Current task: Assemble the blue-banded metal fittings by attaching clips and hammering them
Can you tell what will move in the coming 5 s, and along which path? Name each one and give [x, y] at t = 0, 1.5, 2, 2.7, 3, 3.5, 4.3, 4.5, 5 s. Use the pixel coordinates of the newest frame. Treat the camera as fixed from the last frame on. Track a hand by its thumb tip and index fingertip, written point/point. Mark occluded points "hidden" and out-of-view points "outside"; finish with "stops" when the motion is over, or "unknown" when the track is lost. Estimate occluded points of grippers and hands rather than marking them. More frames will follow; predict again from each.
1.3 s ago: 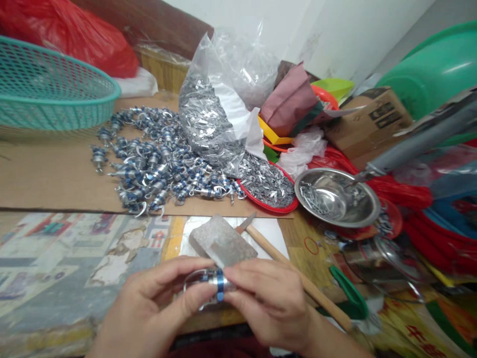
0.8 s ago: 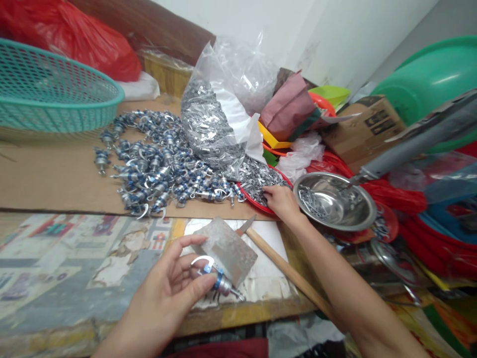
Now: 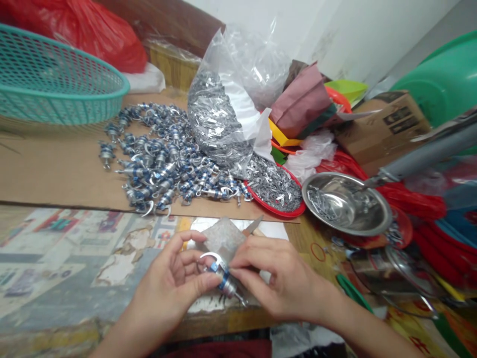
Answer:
blue-banded metal fitting: [223, 277] [223, 280] [224, 280] [232, 277] [232, 275] [229, 284] [229, 286] [228, 286] [230, 290]
wooden-handled hammer: [253, 229] [277, 263] [274, 270] [296, 277] stops
left hand: [220, 274]/[201, 241] [219, 271]/[198, 237] [219, 271]/[203, 243] [221, 275]/[234, 274] [224, 274]/[234, 255] [224, 281]/[245, 277] [224, 285]/[242, 282] [225, 286]/[245, 282] [222, 286]/[229, 294]
right hand: [234, 270]/[227, 275] [295, 287]/[285, 254] [286, 284]/[273, 253] [275, 192]/[276, 188] [273, 202]/[271, 206] [238, 277]/[234, 288] [246, 285]/[223, 288] [251, 285]/[225, 293] [242, 310]/[235, 302]

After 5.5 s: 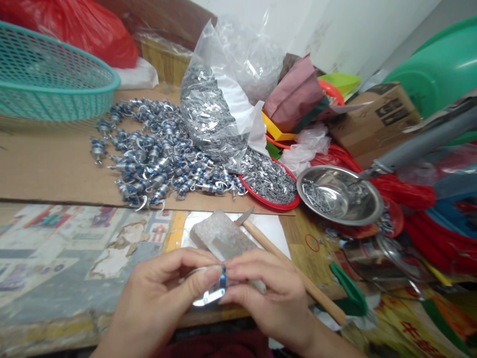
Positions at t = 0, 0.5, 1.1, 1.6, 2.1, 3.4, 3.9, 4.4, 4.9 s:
blue-banded metal fitting: [218, 281] [222, 273] [220, 271] [220, 270] [220, 271] hidden [23, 246] stops
blue-banded metal fitting: hidden hidden hidden hidden hidden hidden [132, 197] [150, 189] [214, 256]
wooden-handled hammer: [279, 255] [279, 255] [279, 255] [279, 255] [279, 255] [280, 244] [286, 253] stops
left hand: [217, 272]/[221, 275] [216, 267]/[202, 229] [216, 265]/[200, 224] stops
right hand: [221, 290]/[222, 279] [272, 183]/[268, 181] [269, 183]/[268, 181] [230, 264]/[230, 267] [237, 238]/[227, 237] [272, 242]/[268, 231] [265, 189]/[265, 189] [277, 177]/[278, 177] [224, 252]/[233, 244]

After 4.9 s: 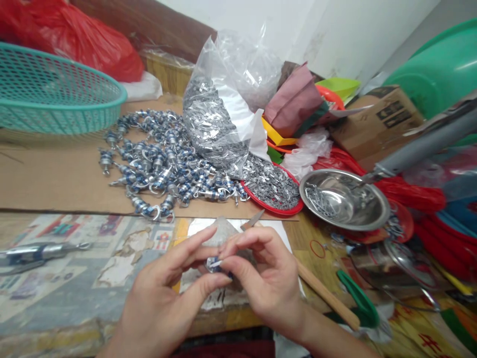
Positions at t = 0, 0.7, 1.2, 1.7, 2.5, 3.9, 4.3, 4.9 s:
blue-banded metal fitting: [215, 265] [229, 270] [225, 277] [225, 280] [224, 283] [226, 287] [228, 286] [229, 274]
wooden-handled hammer: [306, 275] [306, 275] [306, 275] [306, 275] [306, 275] [274, 277] [286, 258] [286, 258]
left hand: [224, 269]/[213, 228] [214, 268]/[222, 272] [224, 277]/[224, 266] [224, 271]/[202, 231] [224, 273]/[198, 226] [224, 271]/[199, 228] [221, 286]/[213, 251] [219, 274]/[223, 279]
right hand: [226, 261]/[234, 252] [236, 286]/[224, 287] [222, 288]/[228, 277] [276, 195]/[272, 194] [224, 280]/[219, 287] [292, 295]/[276, 266] [277, 205]/[271, 198] [273, 186]/[271, 183]

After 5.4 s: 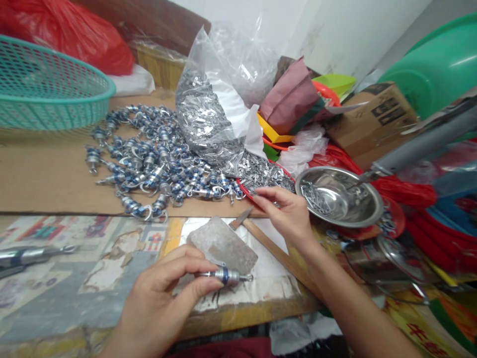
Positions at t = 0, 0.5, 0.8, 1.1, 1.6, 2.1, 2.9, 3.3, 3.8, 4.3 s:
blue-banded metal fitting: [224, 275] [214, 275] [217, 267] [218, 266] [215, 269] [220, 282] [216, 282] stops
left hand: [214, 276]/[221, 277] [219, 280]/[228, 264] [212, 270]/[219, 269] [213, 268]/[221, 271] [216, 272]/[210, 242] [217, 271]/[200, 237] [214, 276]/[196, 235] stops
right hand: [257, 197]/[252, 194] [232, 273]/[219, 294] [231, 289]/[218, 288] [235, 286]/[223, 290] [226, 254]/[223, 255] [267, 189]/[265, 188] [240, 263]/[218, 264] [223, 262]/[202, 250] [224, 269]/[203, 263] [216, 262]/[212, 268]

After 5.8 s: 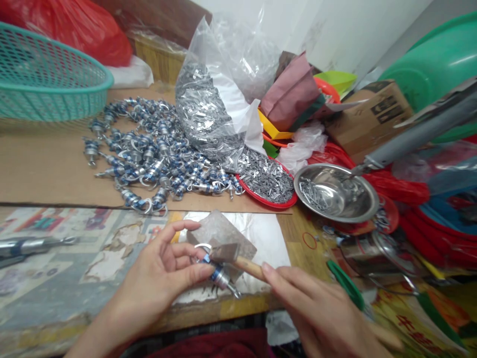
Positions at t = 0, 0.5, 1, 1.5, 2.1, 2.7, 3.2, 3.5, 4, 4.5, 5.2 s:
blue-banded metal fitting: [217, 273] [216, 271] [218, 264] [218, 262] [216, 256] [226, 258] [229, 253] [225, 257] [223, 261] [217, 256] [220, 263]
wooden-handled hammer: [265, 274] [277, 242] [284, 252] stops
left hand: [216, 265]/[197, 227] [216, 265]/[197, 227] [214, 259]/[197, 222] [215, 251]/[200, 220] [212, 251]/[203, 222] [216, 252]/[216, 253] [220, 245]/[218, 248] [223, 249]/[225, 245] [220, 253]/[221, 261] [225, 263]/[208, 230] [223, 265]/[203, 233]
right hand: [294, 299]/[272, 267] [274, 247]/[268, 228] [239, 271]/[225, 235] [271, 190]/[264, 188] [254, 197]/[251, 195] [231, 217]/[227, 210] [229, 245]/[223, 242] [230, 252]/[229, 245] [242, 285]/[219, 283] [226, 266]/[218, 263] [270, 187]/[271, 187]

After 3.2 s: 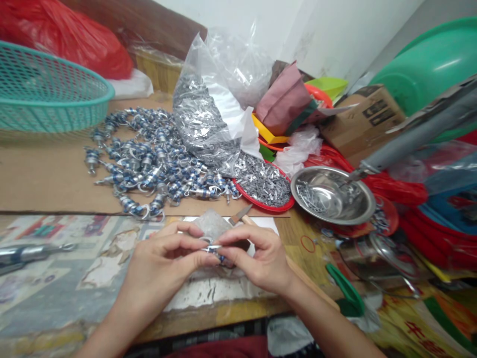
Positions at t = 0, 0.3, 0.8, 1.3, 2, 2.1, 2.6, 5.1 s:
blue-banded metal fitting: [220, 257] [214, 260] [213, 264] [208, 260] [212, 267] [210, 263] [212, 264] outside
left hand: [215, 250]/[213, 253] [217, 254]/[220, 249] [213, 257]/[214, 265] [218, 267]/[203, 234] [217, 269]/[200, 238] [218, 267]/[199, 236] [215, 270]/[198, 236] unknown
right hand: [223, 249]/[217, 246] [224, 256]/[222, 249] [234, 289]/[211, 287] [219, 269]/[212, 267] [268, 191]/[268, 191] [269, 191]/[268, 192] [234, 256]/[216, 267] [264, 190]/[265, 188]

